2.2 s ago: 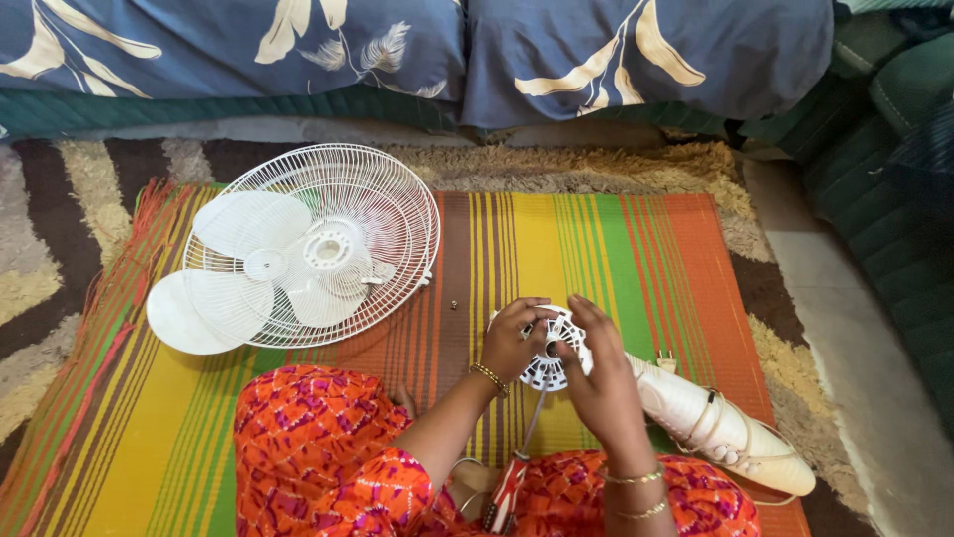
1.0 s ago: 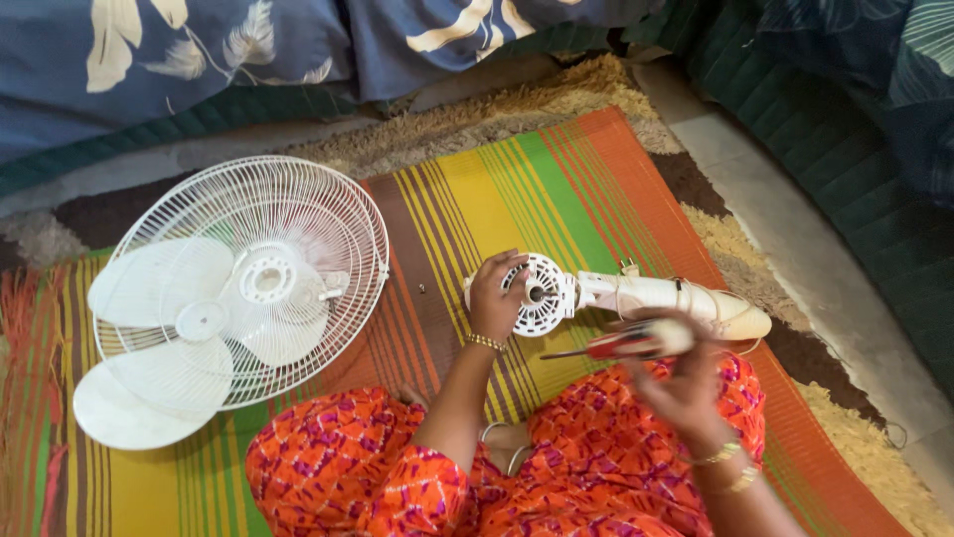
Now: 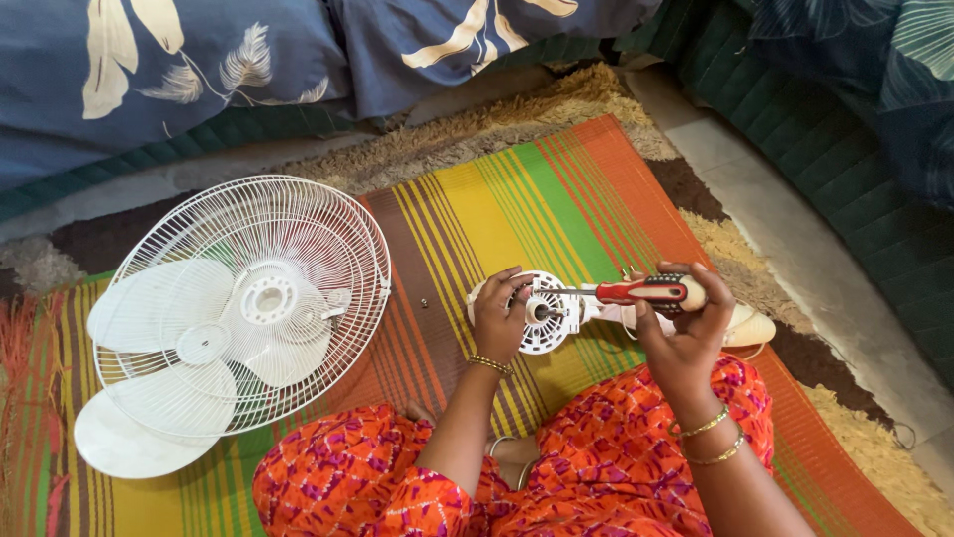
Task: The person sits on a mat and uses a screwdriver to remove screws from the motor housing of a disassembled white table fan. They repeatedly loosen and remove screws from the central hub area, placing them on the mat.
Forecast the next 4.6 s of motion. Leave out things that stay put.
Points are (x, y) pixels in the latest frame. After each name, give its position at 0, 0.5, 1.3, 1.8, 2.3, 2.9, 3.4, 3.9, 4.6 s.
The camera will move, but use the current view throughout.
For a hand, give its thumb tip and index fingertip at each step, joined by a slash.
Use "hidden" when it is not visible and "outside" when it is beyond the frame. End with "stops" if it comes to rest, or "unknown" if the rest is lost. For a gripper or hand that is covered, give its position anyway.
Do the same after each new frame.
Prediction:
screwdriver with flag-pattern handle: (623, 292) (613, 300) (605, 277) (602, 273) (585, 280) (537, 255) (546, 246) (514, 260) (541, 232)
left hand: (528, 289)/(531, 279) (529, 288)/(532, 278) (525, 291)/(528, 284) (525, 285)/(527, 272) (518, 280)/(514, 260) stops
right hand: (638, 304)/(691, 270) (631, 314)/(665, 285) (614, 270)/(662, 255) (623, 309)/(612, 248) (616, 294)/(612, 270) (563, 263)/(592, 241) (557, 244)/(602, 217) (555, 245)/(551, 232) (580, 224)/(579, 213)

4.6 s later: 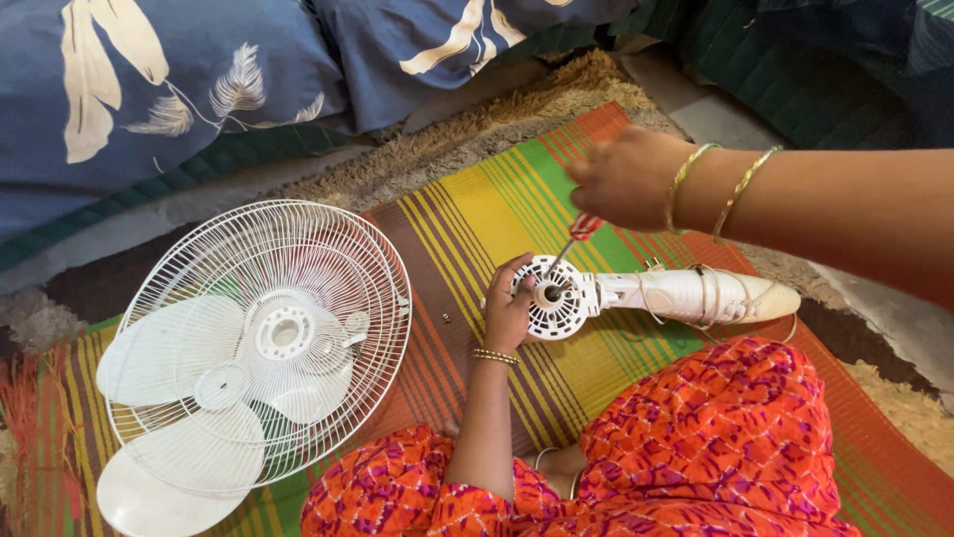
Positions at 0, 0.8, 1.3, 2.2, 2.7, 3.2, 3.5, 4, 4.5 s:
screwdriver with flag-pattern handle: (583, 228) (573, 235) (589, 236) (580, 210) (585, 219) (581, 222) (598, 211) (676, 198) (676, 267)
white fan motor housing with stand: (629, 292) (625, 290) (626, 290) (627, 289) (627, 289) (625, 292) (624, 290) (638, 290) (653, 301)
left hand: (534, 275)/(534, 256) (528, 274)/(527, 257) (529, 275)/(526, 256) (531, 273)/(532, 254) (532, 273)/(532, 256) (532, 273)/(532, 255) (529, 274)/(530, 256) (552, 279)/(531, 251) (579, 322)/(543, 280)
right hand: (609, 214)/(606, 202) (608, 219)/(579, 216) (610, 249)/(633, 220) (589, 195)/(561, 171) (585, 234)/(593, 196) (610, 198)/(608, 185) (628, 191)/(629, 177) (683, 195)/(738, 147) (677, 281)/(758, 235)

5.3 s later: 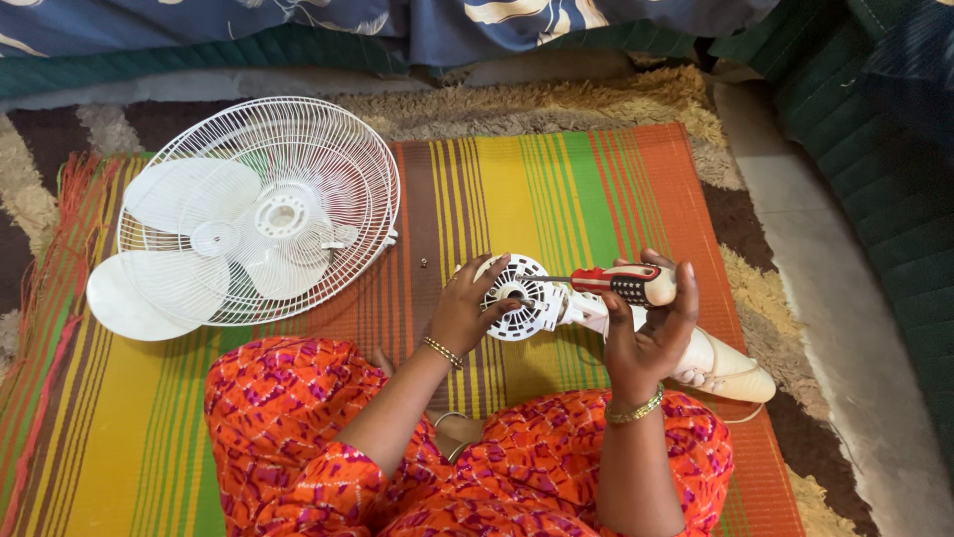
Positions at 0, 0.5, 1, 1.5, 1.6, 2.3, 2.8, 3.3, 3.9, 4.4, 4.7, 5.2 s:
screwdriver with flag-pattern handle: (604, 280) (592, 285) (583, 279) (586, 290) (587, 289) (582, 278) (585, 285) (587, 286) (605, 294) (649, 282) (654, 279) (656, 274)
small metal screw: hidden hidden hidden hidden hidden hidden hidden hidden (514, 264) (483, 253) (498, 243) (499, 234)
left hand: (519, 307)/(508, 255) (517, 305)/(506, 255) (517, 307)/(506, 256) (515, 305)/(504, 255) (514, 304)/(503, 254) (513, 305)/(500, 255) (513, 307)/(501, 257) (512, 307)/(500, 256) (511, 298)/(492, 248) (513, 305)/(490, 252) (521, 279)/(491, 233) (522, 269)/(494, 233)
right hand: (606, 294)/(683, 266) (606, 310)/(661, 264) (607, 299)/(650, 269) (608, 307)/(655, 259) (583, 308)/(670, 260) (588, 290)/(643, 250) (585, 289)/(640, 256) (584, 294)/(640, 263) (609, 311)/(686, 295) (709, 301)/(776, 282) (721, 298)/(779, 283) (721, 293)/(775, 280)

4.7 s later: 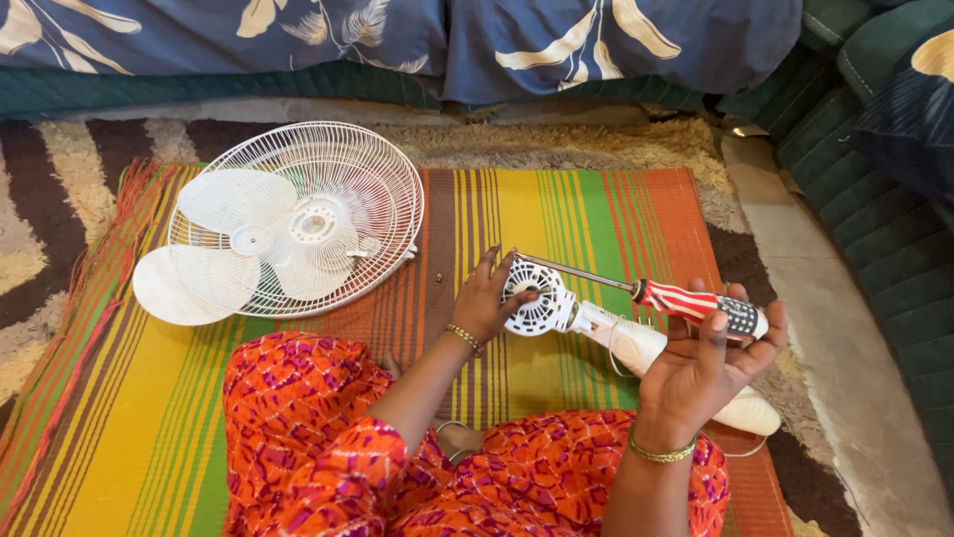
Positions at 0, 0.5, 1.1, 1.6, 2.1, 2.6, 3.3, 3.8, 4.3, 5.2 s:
screwdriver with flag-pattern handle: (659, 297) (661, 293) (629, 292) (541, 283) (436, 250) (434, 249) (499, 253) (524, 251) (528, 248) (539, 248)
white fan motor housing with stand: (614, 333) (617, 331) (617, 333) (617, 333) (617, 333) (617, 333) (617, 333) (588, 315) (587, 325) (590, 324)
small metal screw: (516, 255) (518, 253) hidden hidden hidden hidden hidden (449, 300) stops
left hand: (535, 296)/(510, 251) (537, 285)/(513, 251) (453, 259)/(476, 263) (433, 306)/(440, 304) (437, 298)/(450, 301) (440, 300)/(450, 297) (454, 288)/(459, 279) (514, 311)/(485, 262) (517, 311)/(494, 269) (516, 309)/(497, 270)
right hand: (720, 316)/(776, 307) (721, 312)/(774, 305) (682, 303)/(724, 295) (559, 286)/(611, 259) (439, 250)/(453, 220) (433, 248)/(452, 221) (522, 255)/(560, 245) (539, 254)/(559, 244) (543, 256)/(563, 248) (560, 258)/(586, 244)

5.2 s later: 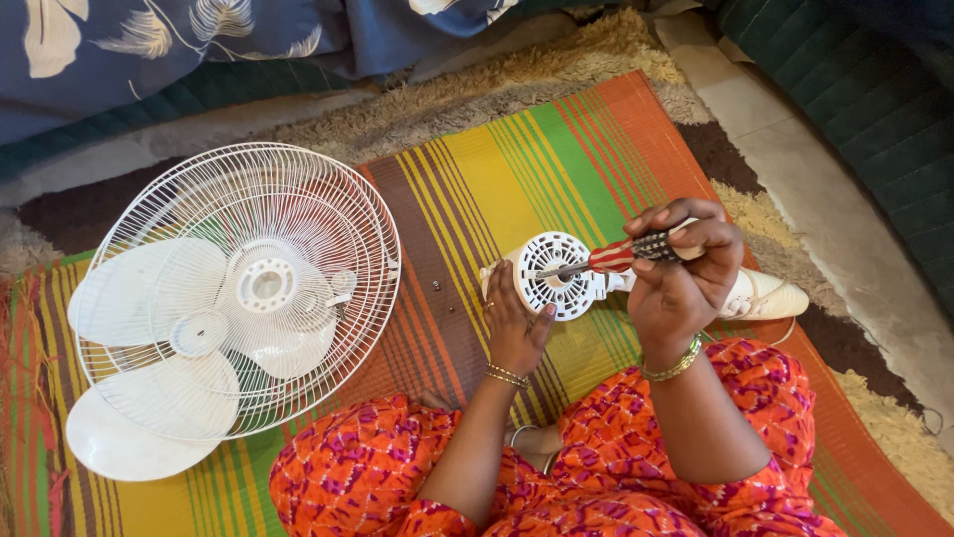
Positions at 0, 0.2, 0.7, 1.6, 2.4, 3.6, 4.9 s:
screwdriver with flag-pattern handle: (614, 257) (622, 251) (624, 259) (607, 248) (589, 280) (559, 231) (570, 237)
white fan motor housing with stand: (614, 280) (618, 278) (620, 278) (622, 275) (625, 277) (653, 284) (621, 277)
right hand: (642, 260)/(686, 241) (651, 254)/(698, 234) (654, 265)/(699, 254) (646, 248)/(650, 231) (651, 284)/(636, 279) (555, 174)/(569, 155) (555, 195)/(606, 177)

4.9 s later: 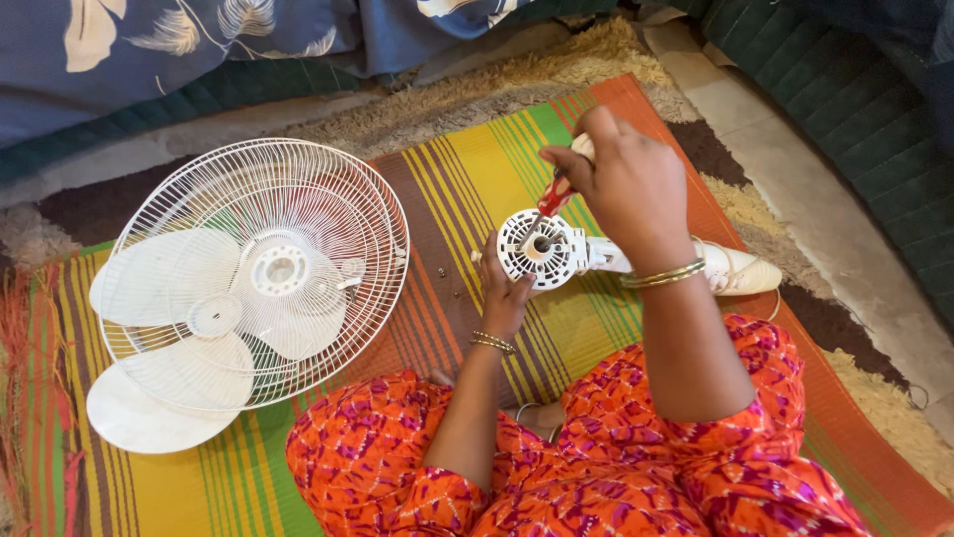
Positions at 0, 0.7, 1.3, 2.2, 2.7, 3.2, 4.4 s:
screwdriver with flag-pattern handle: (558, 192) (568, 218) (568, 201) (601, 218) (580, 217) (556, 209) (626, 222)
white fan motor housing with stand: (607, 255) (590, 253) (593, 256) (788, 285) stops
left hand: (536, 272)/(492, 229) (531, 271)/(492, 230) (548, 280)/(504, 231) (609, 231)/(588, 204) (580, 229)/(563, 177) (592, 204)/(540, 190) (614, 238)/(621, 206)
right hand: (544, 152)/(588, 138) (559, 198)/(588, 168) (551, 211)/(561, 180) (610, 224)/(649, 193) (604, 218)/(602, 186) (649, 233)/(655, 197) (639, 255)/(695, 187)

